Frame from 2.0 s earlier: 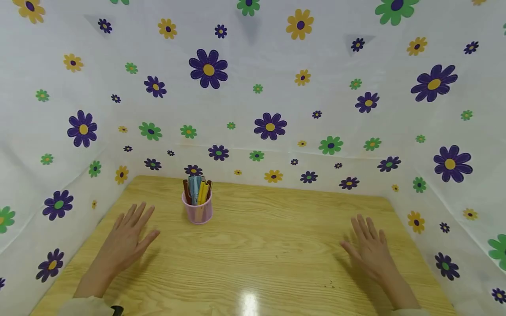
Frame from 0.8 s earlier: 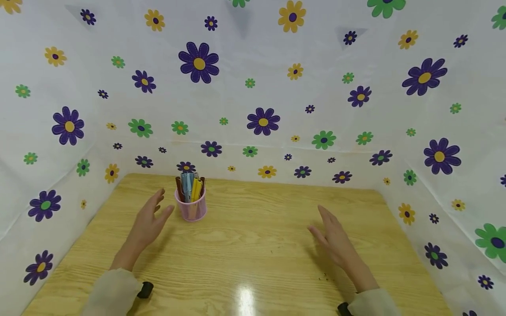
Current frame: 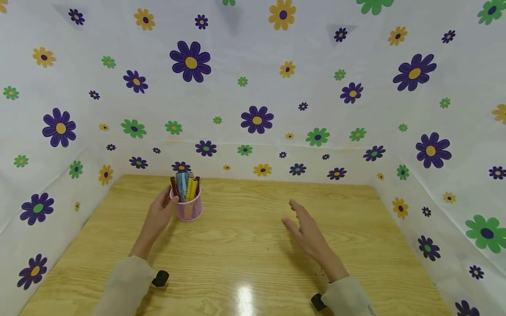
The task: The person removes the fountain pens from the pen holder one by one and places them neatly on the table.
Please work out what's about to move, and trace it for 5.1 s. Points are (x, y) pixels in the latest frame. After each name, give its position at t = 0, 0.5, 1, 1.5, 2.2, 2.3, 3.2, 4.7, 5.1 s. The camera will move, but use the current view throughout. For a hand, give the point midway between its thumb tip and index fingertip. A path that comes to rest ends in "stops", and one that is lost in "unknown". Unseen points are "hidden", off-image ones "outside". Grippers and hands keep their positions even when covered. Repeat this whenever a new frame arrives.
pink pen holder: (189, 207) (189, 208) (197, 212) (207, 217) (220, 225) (223, 228) (237, 238) stops
dark red fountain pen: (197, 190) (198, 190) (207, 195) (215, 200) (231, 209) (234, 212) (250, 221) stops
yellow fountain pen: (193, 192) (194, 193) (203, 198) (211, 203) (226, 212) (229, 214) (243, 226) stops
left hand: (177, 188) (179, 190) (188, 193) (196, 197) (211, 204) (214, 206) (229, 215) stops
right hand: (288, 207) (279, 208) (270, 211) (259, 215) (253, 216) (253, 216) (252, 212) stops

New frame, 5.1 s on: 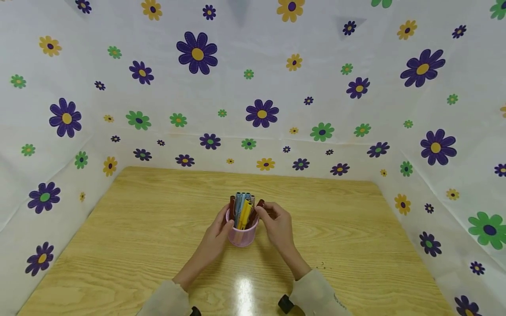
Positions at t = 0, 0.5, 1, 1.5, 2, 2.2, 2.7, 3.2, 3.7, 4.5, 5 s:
dark red fountain pen: (255, 215) (265, 203) (277, 194) (291, 191) (305, 189) (309, 188) (312, 189) (304, 194) (295, 201) (280, 212) (275, 216)
right hand: (258, 206) (271, 193) (284, 184) (302, 179) (315, 175) (320, 174) (322, 175) (312, 179) (302, 185) (285, 193) (279, 196)

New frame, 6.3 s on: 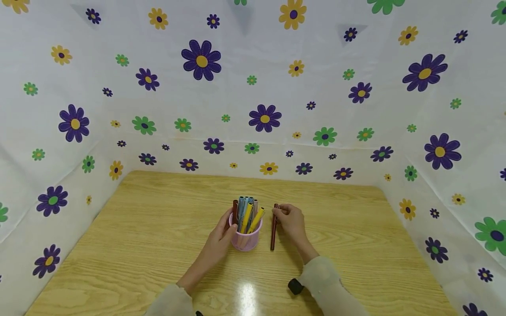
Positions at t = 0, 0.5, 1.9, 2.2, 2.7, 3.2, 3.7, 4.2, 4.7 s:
yellow fountain pen: (255, 222) (255, 222) (255, 222) (255, 222) (255, 222) (255, 222) (256, 220) (270, 206) (294, 192)
right hand: (275, 208) (275, 208) (278, 206) (278, 202) (269, 203) (261, 209) (261, 210) (281, 192) (307, 177)

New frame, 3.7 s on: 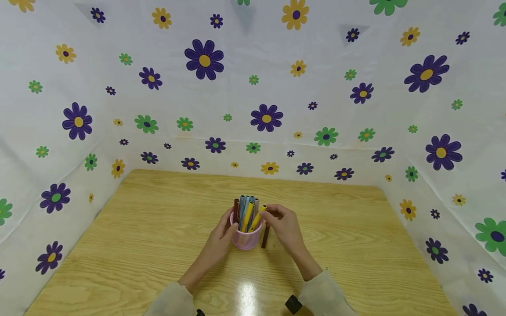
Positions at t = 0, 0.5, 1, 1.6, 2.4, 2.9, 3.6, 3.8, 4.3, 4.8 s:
yellow fountain pen: (257, 219) (271, 205) (295, 191) (311, 197) (315, 204) (312, 206) (301, 212) (298, 215) (287, 222) (281, 227)
right hand: (262, 209) (282, 191) (308, 177) (323, 177) (324, 182) (320, 184) (308, 191) (304, 194) (294, 201) (288, 206)

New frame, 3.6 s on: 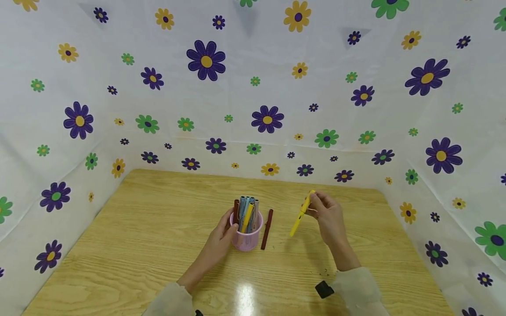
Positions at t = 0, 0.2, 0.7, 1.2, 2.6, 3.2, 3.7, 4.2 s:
yellow fountain pen: (301, 213) (298, 217) (287, 223) (281, 228) (273, 232) stops
right hand: (309, 193) (304, 196) (294, 202) (288, 207) (278, 210) (280, 211) (280, 204) (270, 201)

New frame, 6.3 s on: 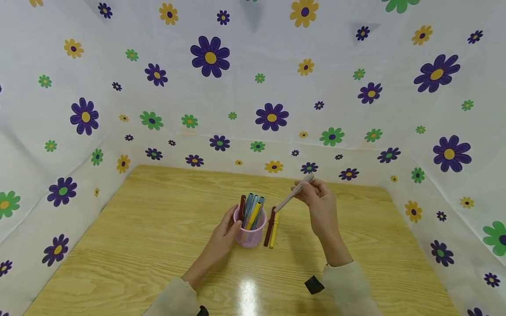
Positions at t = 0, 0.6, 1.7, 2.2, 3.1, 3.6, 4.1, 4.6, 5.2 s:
light gray fountain pen: (294, 192) (312, 197) (317, 208) (312, 213) (301, 223) (298, 227) (292, 230) (286, 229) (284, 229)
right hand: (302, 180) (320, 182) (323, 192) (317, 197) (307, 206) (303, 209) (297, 211) (292, 211) (288, 212)

